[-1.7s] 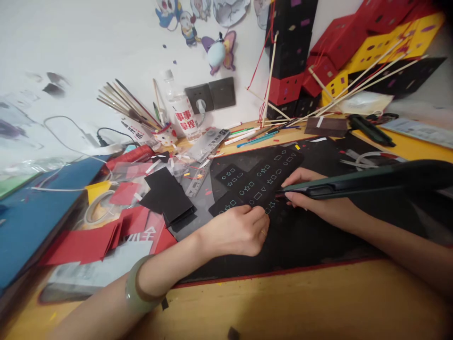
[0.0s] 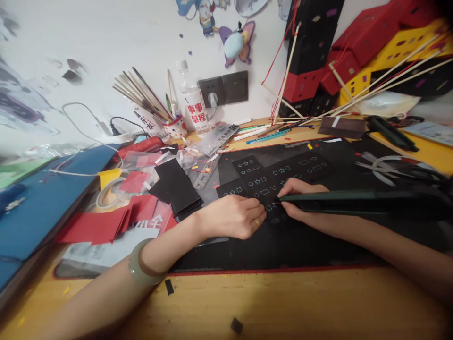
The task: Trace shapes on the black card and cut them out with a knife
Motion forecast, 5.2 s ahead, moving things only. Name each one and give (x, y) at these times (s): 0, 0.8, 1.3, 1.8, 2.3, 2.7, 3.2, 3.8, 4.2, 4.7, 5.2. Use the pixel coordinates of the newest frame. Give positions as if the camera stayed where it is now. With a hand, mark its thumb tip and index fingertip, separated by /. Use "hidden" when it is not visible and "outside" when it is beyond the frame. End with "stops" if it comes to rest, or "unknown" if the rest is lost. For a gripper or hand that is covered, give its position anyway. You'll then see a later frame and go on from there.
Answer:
black card with traced shapes: (265, 189) (267, 190) (275, 189) (274, 190) (274, 190) (275, 190) (274, 190) (273, 190) (274, 191) (274, 190) (278, 190)
dark green utility knife: (362, 201) (384, 183) (372, 196) (365, 194) (365, 198) (371, 199) (369, 191) (361, 203) (364, 206) (367, 196) (421, 159)
left hand: (264, 220)/(260, 217) (264, 222)/(267, 218) (258, 209)/(262, 210) (256, 210)/(269, 212) (257, 210)/(271, 211) (260, 213)/(274, 212) (256, 211)/(274, 212) (255, 211)/(274, 211) (257, 211)/(274, 212) (256, 211)/(273, 211) (284, 238)/(276, 220)
right hand: (285, 202)/(283, 201) (299, 188)/(300, 186) (288, 205)/(284, 203) (286, 205)/(285, 203) (287, 207)/(285, 205) (291, 209)/(288, 206) (290, 198)/(287, 196) (287, 205)/(285, 203) (286, 207)/(286, 203) (290, 202)/(292, 200) (323, 162)/(324, 158)

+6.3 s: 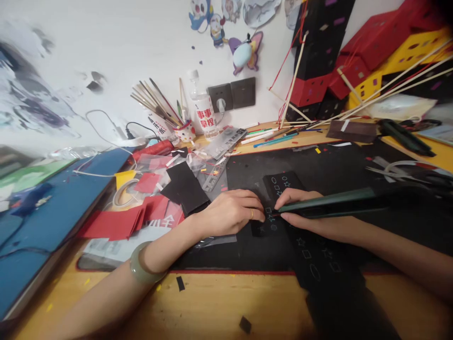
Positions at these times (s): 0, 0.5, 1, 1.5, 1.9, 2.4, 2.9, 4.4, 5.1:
black card with traced shapes: (289, 215) (290, 214) (290, 215) (288, 215) (289, 215) (288, 215) (288, 217) (307, 211) (317, 230)
dark green utility knife: (357, 201) (351, 207) (353, 216) (353, 209) (352, 205) (348, 212) (346, 229) (368, 156) (418, 190)
left hand: (251, 214)/(267, 221) (253, 216)/(270, 222) (255, 219)/(273, 223) (256, 220)/(273, 223) (256, 221)/(273, 223) (256, 221)/(273, 223) (256, 223)/(273, 223) (270, 185)/(260, 183) (275, 192)/(281, 211)
right hand: (282, 214)/(277, 212) (283, 217)/(278, 215) (283, 219)/(278, 218) (286, 217)/(282, 215) (281, 213)/(280, 211) (282, 214)/(279, 211) (281, 219)/(279, 215) (302, 172)/(301, 170) (326, 183)/(320, 182)

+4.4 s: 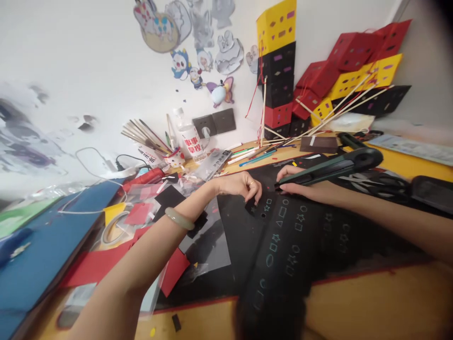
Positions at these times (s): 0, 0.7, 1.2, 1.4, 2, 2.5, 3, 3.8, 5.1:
black card with traced shapes: (289, 223) (298, 241) (307, 232) (308, 235) (308, 239) (308, 238) (307, 239) (308, 240) (306, 244)
dark green utility knife: (326, 170) (361, 196) (385, 270) (406, 239) (388, 204) (382, 207) (379, 208) (385, 215) (372, 215)
left hand: (254, 203)/(245, 201) (259, 208)/(266, 226) (292, 244)/(300, 238) (314, 271)/(303, 257) (292, 231)/(298, 222) (291, 229)/(300, 222) (290, 228)/(299, 222) (292, 227)/(299, 217) (291, 236)/(285, 218)
right hand: (280, 187)/(279, 185) (298, 196)/(294, 195) (321, 223)/(316, 211) (328, 213)/(325, 206) (313, 210)/(311, 207) (311, 210)/(310, 211) (310, 209)/(310, 210) (314, 214)/(314, 212) (304, 217)/(300, 214)

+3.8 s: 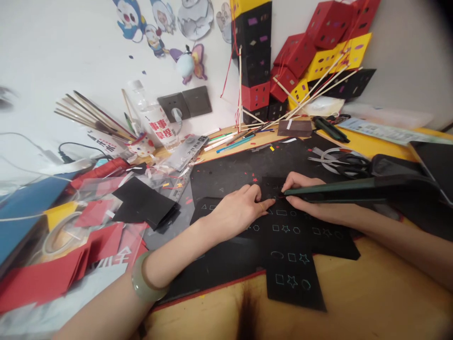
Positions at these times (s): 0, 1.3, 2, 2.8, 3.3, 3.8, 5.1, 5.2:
black card with traced shapes: (282, 222) (280, 227) (280, 228) (282, 224) (276, 225) (239, 205) (238, 210) (238, 211)
dark green utility knife: (350, 192) (340, 193) (339, 197) (357, 169) (391, 155) (345, 179) (318, 192) (320, 194)
left hand: (267, 211)/(274, 201) (266, 220)/(261, 203) (266, 220)/(261, 204) (278, 256)/(255, 207) (249, 226)/(267, 217) (223, 192)/(239, 191) (238, 207)/(256, 206) (239, 207)/(257, 205)
right hand: (288, 197)/(287, 195) (278, 201)/(275, 198) (279, 204)/(278, 200) (290, 178)/(290, 174) (307, 161)/(307, 156) (276, 192)/(274, 188) (265, 199)/(262, 196) (266, 199)/(262, 197)

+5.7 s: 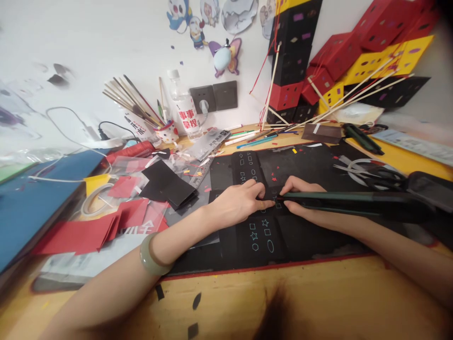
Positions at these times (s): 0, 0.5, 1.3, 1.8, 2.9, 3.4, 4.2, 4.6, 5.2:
dark green utility knife: (352, 203) (350, 190) (346, 207) (347, 208) (367, 178) (356, 178) (353, 180) (358, 178) (363, 179)
left hand: (259, 203)/(274, 203) (259, 205)/(275, 203) (261, 206)/(274, 202) (261, 206)/(274, 202) (266, 197)/(277, 196) (273, 198)/(275, 201) (271, 188)/(275, 191) (275, 193)/(279, 190) (272, 189)/(276, 192)
right hand: (288, 201)/(285, 198) (287, 195)/(287, 192) (282, 200)/(286, 198) (283, 201)/(289, 199) (293, 186)/(299, 185) (293, 190)/(295, 187) (293, 190)/(295, 187) (294, 188)/(297, 184) (295, 187)/(298, 183)

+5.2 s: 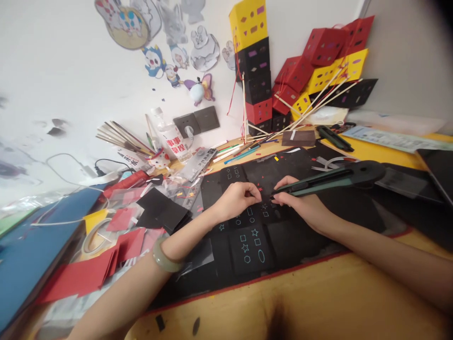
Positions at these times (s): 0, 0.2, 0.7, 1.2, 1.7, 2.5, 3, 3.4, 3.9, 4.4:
black card with traced shapes: (246, 215) (247, 215) (247, 214) (243, 213) (243, 213) (251, 210) (256, 226) stops
dark green utility knife: (329, 180) (330, 181) (331, 181) (328, 181) (334, 181) (367, 168) (356, 167) (339, 194) (357, 178) (354, 184)
left hand: (257, 199)/(262, 202) (258, 202)/(262, 201) (261, 202)/(261, 202) (203, 213)/(205, 213) (227, 236)/(240, 226) (250, 255)/(258, 243) (287, 297)/(271, 266) (272, 244)/(276, 233) (273, 236)/(261, 193) (264, 223)/(260, 199)
right hand: (277, 196)/(278, 191) (276, 195)/(277, 191) (276, 196)/(277, 191) (275, 196)/(276, 193) (275, 189)/(278, 188) (291, 173)/(294, 172) (289, 177)/(291, 175) (278, 205)/(280, 202) (286, 189)/(289, 186) (283, 187)/(285, 183)

